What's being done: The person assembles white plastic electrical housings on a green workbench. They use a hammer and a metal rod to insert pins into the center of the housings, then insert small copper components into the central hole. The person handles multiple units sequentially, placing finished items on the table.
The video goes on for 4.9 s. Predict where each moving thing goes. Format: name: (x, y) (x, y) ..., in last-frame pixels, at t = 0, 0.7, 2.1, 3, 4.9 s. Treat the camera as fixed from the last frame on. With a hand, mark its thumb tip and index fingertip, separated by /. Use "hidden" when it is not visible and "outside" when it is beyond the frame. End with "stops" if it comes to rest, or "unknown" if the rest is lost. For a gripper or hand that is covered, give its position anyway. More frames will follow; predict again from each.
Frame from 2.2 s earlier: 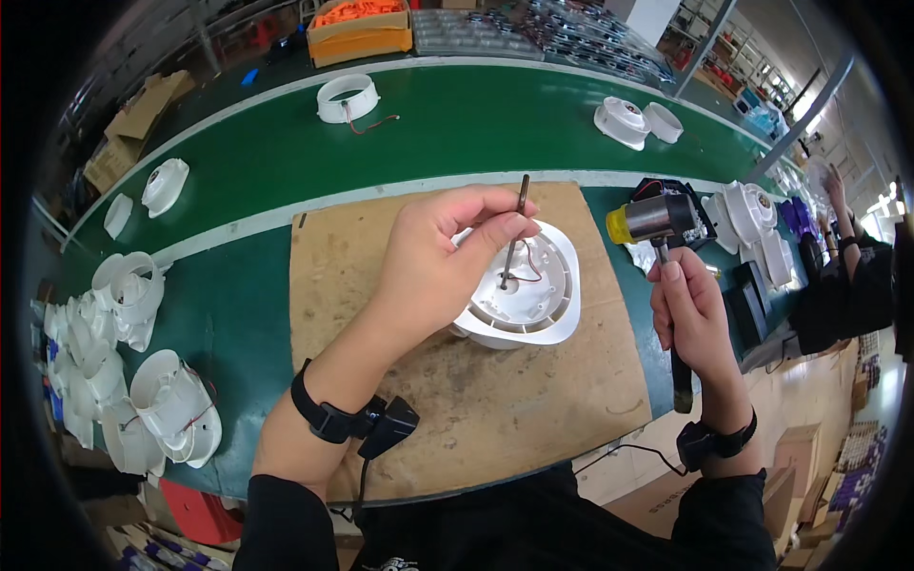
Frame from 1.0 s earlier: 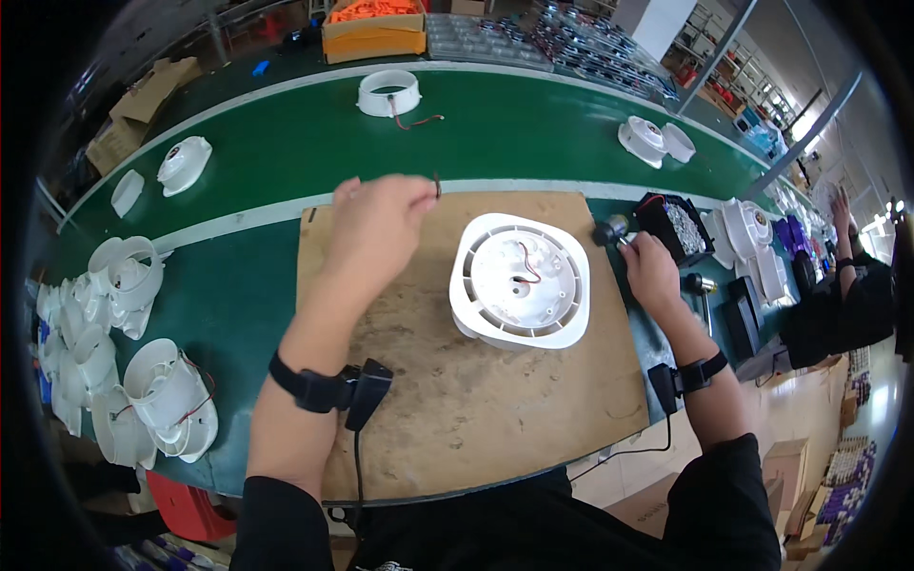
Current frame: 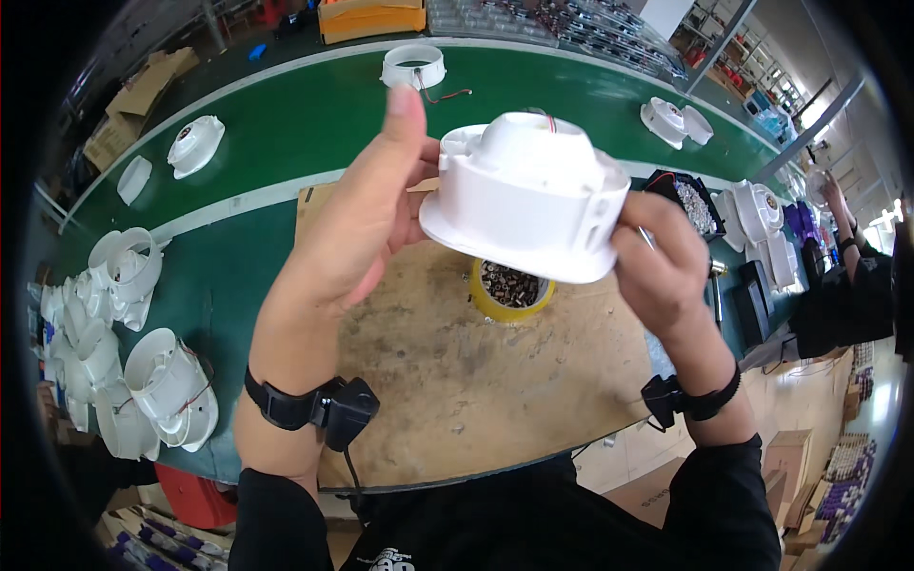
white plastic housing: (526, 197) (533, 186) (624, 102) stops
white plastic housing: (196, 146) (196, 146) (196, 146) (245, 125) (501, 168)
copper coil component: hidden hidden (207, 110) (234, 114) hidden
left hand: (409, 79)/(469, 154) (502, 194)/(466, 126) (358, 150)/(356, 143) (259, 152)/(242, 136) (431, 183)/(424, 171)
right hand: (611, 242)/(621, 233) (631, 193)/(611, 184) (575, 130)/(568, 134) (554, 184)/(554, 189) (634, 145)/(596, 146)

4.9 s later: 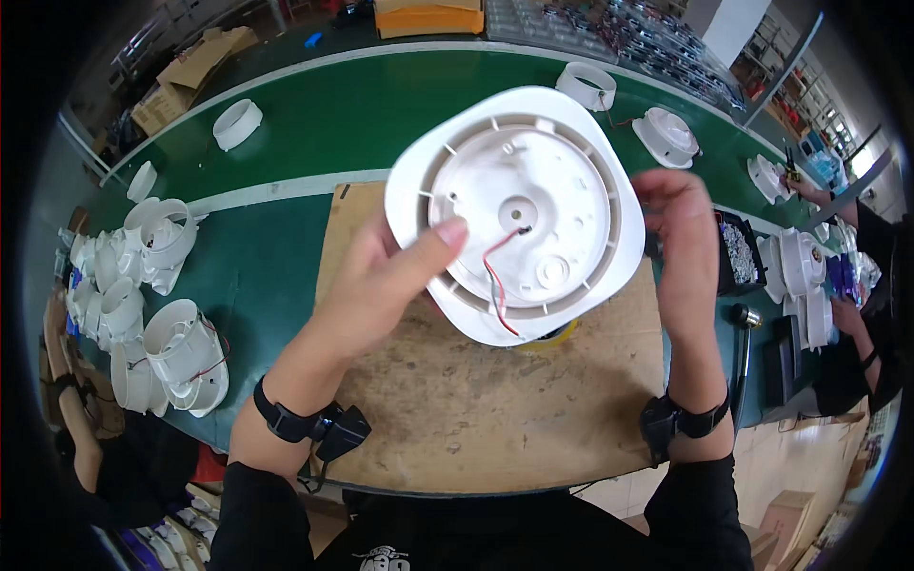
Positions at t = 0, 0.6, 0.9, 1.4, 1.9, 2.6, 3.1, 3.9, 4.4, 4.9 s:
white plastic housing: (514, 214) (531, 216) (519, 269) (516, 273) (507, 278) (502, 230) (445, 110) (533, 117) stops
copper coil component: hidden hidden (554, 253) (566, 279) (567, 281) (544, 178) (442, 85) (501, 82) stops
left hand: (453, 207)/(454, 188) (493, 267)/(459, 200) (452, 294)/(455, 274) (468, 294)/(482, 305) (470, 304)/(483, 299) (453, 232)/(454, 199) (416, 135)/(416, 107) (380, 221)/(383, 215) (388, 232)/(390, 226) (386, 230)/(387, 224)
right hand: (681, 189)/(642, 182) (698, 190)/(612, 157) (633, 251)/(613, 204) (580, 310)/(588, 260) (577, 303)/(590, 264) (657, 223)/(654, 204) (646, 206)/(642, 204) (613, 202)/(603, 224) (607, 207)/(598, 229) (603, 208)/(595, 229)

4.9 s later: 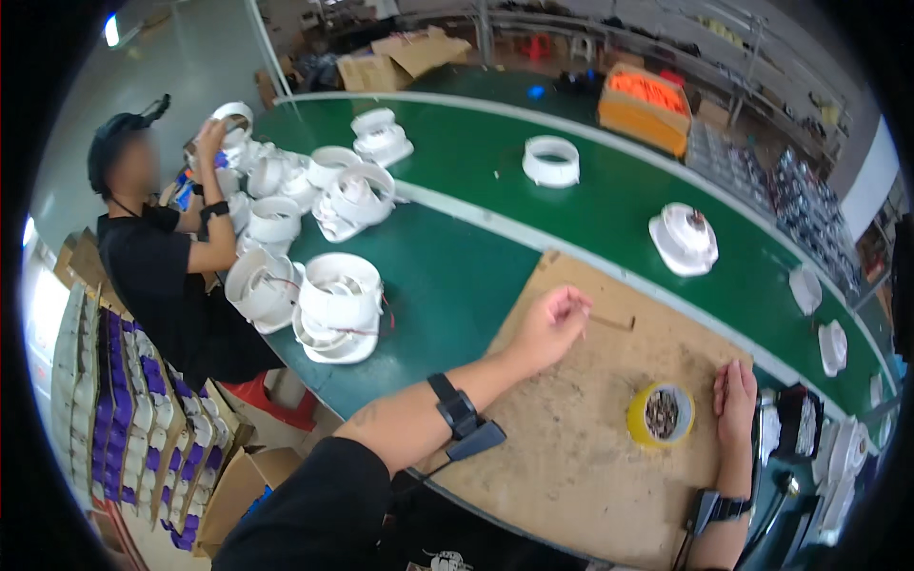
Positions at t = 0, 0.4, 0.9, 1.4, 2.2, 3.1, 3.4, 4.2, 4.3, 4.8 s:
left hand: (588, 311)/(590, 307) (584, 306)/(586, 302) (577, 306)/(578, 298) (539, 292)/(541, 289) (545, 291)/(546, 287) (557, 311)/(558, 304) (540, 323)/(546, 314) (227, 473)/(229, 457) (228, 471)/(231, 454) (443, 381)/(449, 370)
right hand: (735, 360)/(722, 375) (734, 356)/(721, 368) (730, 361)/(717, 371) (712, 350)/(694, 363) (716, 342)/(701, 352) (733, 356)/(720, 365) (742, 349)/(731, 353) (755, 324)/(746, 333) (754, 325)/(745, 333) (737, 352)/(726, 357)

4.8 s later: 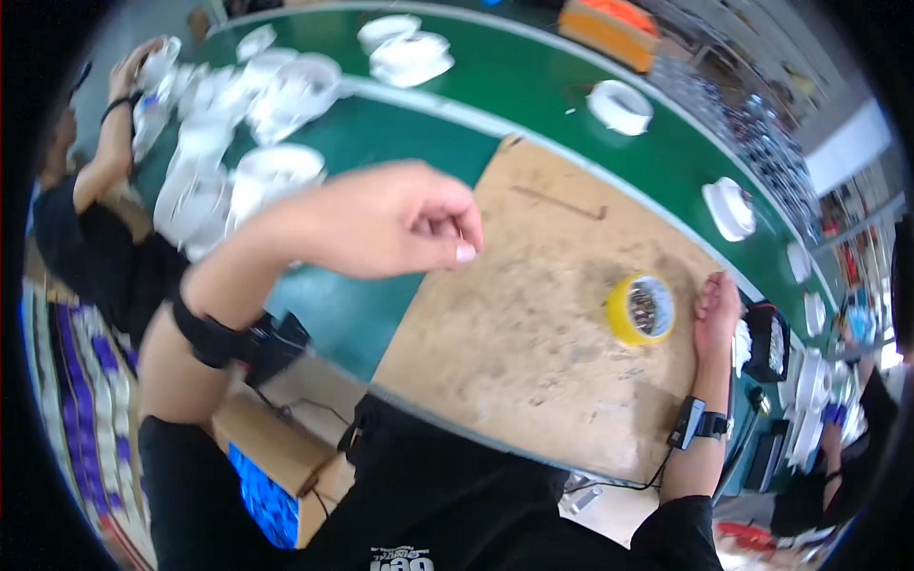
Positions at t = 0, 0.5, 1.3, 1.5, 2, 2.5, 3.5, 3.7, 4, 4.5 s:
yellow-faced hammer: (731, 366) (731, 366) (731, 366) (731, 366) (731, 366) (728, 332) (803, 311) (784, 317) (760, 321) (747, 322)
L-shaped metal rod: (560, 203) (560, 203) (560, 203) (568, 206) (586, 214) (674, 185) (712, 285) (713, 290) (703, 298) (696, 174)
white plastic housing: (411, 59) (436, 53) (591, 94) (686, 211) (677, 299) stops
left hand: (469, 260)/(470, 250) (464, 77)/(445, 57) (533, 105)/(521, 94) (619, 160)/(614, 199) (587, 208)/(587, 202) (698, 171)/(704, 163) (702, 290)/(704, 288) (705, 292)/(706, 292) (700, 298)/(702, 297) (697, 183)/(704, 180)
right hand: (728, 275)/(717, 279) (718, 276)/(708, 282) (716, 273)/(707, 270) (736, 278)/(723, 262) (716, 291)/(693, 322) (725, 340)/(734, 344) (792, 318)/(785, 310) (794, 330)/(788, 321) (781, 329)/(773, 327) (745, 325)/(746, 328)

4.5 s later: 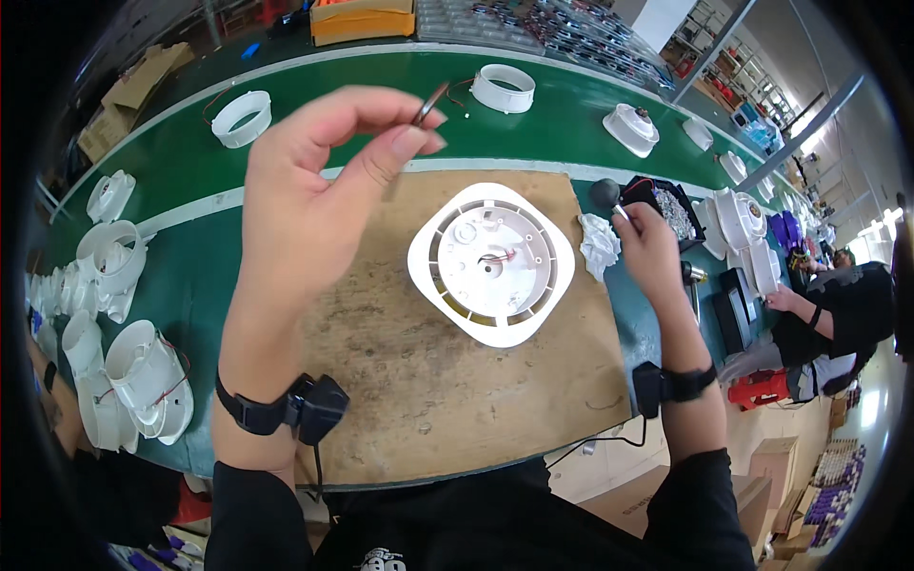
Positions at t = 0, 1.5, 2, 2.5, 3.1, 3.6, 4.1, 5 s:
yellow-faced hammer: (621, 214) (608, 248) stops
white plastic housing: (491, 264) (399, 139) (416, 164) (419, 176) (417, 182) (407, 182) (398, 182) (427, 100)
copper coil component: hidden (403, 119) (475, 190) (480, 195) (478, 197) (473, 201) (497, 173) (440, 68)
left hand: (413, 142)/(425, 129) (341, 120)/(337, 112) (411, 160)/(359, 112) (411, 163)/(365, 120) (408, 168)/(367, 125) unknown
right hand: (620, 218)/(625, 219) (513, 180)/(525, 161) (486, 209)/(496, 169) (484, 217)/(498, 181) (480, 219)/(497, 189) (476, 222)/(493, 193) (495, 198)/(515, 168) (589, 150)/(588, 146)

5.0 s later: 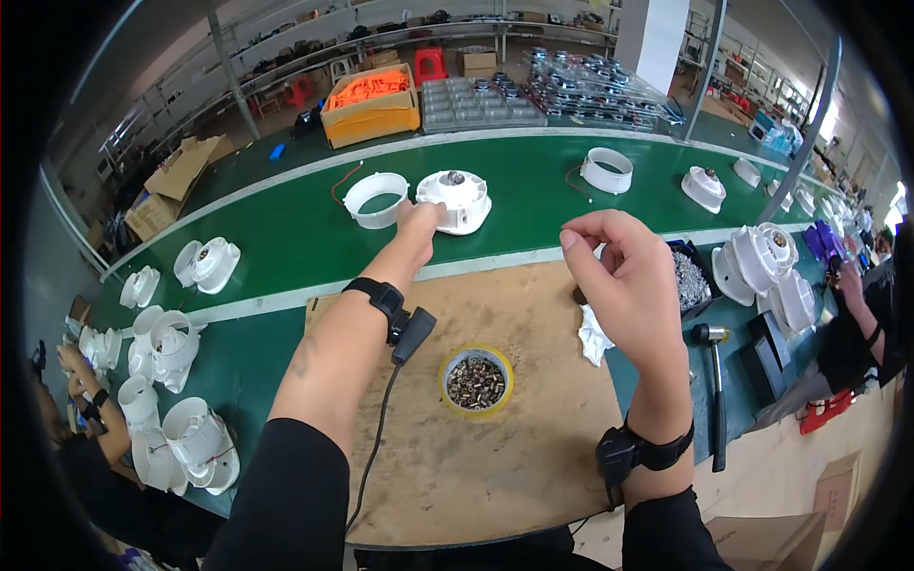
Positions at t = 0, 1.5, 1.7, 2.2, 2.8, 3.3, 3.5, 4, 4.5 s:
white plastic housing: (454, 201) (507, 196) stops
white plastic housing: (214, 266) (231, 263) (238, 251) (235, 275) (357, 304) (383, 304) (374, 309) (360, 317) (300, 252)
copper coil component: (453, 178) (512, 174) stops
copper coil component: (203, 256) (223, 254) (236, 240) (276, 267) (381, 316) (401, 317) (383, 320) (330, 311) (290, 229)
left hand: (445, 200)/(434, 193) (265, 277)/(247, 270) (274, 272)/(257, 265) (365, 309)/(339, 289) (388, 362)/(383, 358) (384, 369)/(376, 367) (386, 373)/(380, 369) (413, 373)/(382, 354) (347, 265)/(330, 256)
right hand: (579, 244)/(581, 238) (528, 274)/(540, 293) (526, 274)/(538, 293) (494, 259)/(502, 255) (448, 338)/(449, 296) (445, 345)/(445, 310) (449, 344)/(450, 312) (457, 320)/(461, 292) (504, 286)/(511, 289)

